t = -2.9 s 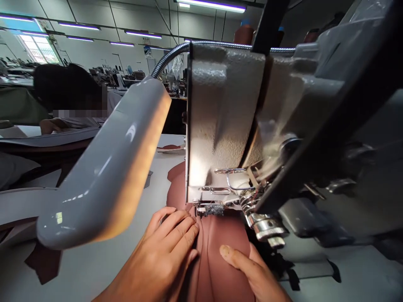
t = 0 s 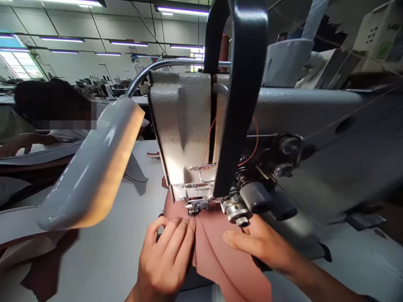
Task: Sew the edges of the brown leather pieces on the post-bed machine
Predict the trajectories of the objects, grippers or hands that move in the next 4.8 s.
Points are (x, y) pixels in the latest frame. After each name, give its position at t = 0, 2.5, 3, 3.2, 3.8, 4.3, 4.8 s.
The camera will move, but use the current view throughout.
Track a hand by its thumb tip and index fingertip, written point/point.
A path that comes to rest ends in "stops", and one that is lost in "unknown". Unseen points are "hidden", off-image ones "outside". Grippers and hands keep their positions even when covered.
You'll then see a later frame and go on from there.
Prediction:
brown leather piece: (211, 239) (180, 205) (201, 214) (205, 215) (204, 213) (205, 211) (202, 212)
left hand: (187, 244)/(195, 231) (175, 224)/(189, 218) (168, 228)/(188, 215) (169, 236)/(189, 217) (163, 237)/(192, 218) (167, 235)/(191, 216) (160, 235)/(187, 217)

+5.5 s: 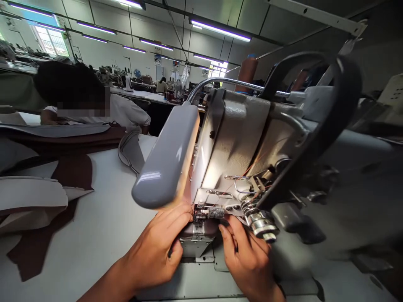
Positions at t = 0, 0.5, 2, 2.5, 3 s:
brown leather piece: (188, 200) (186, 197) (175, 199) stops

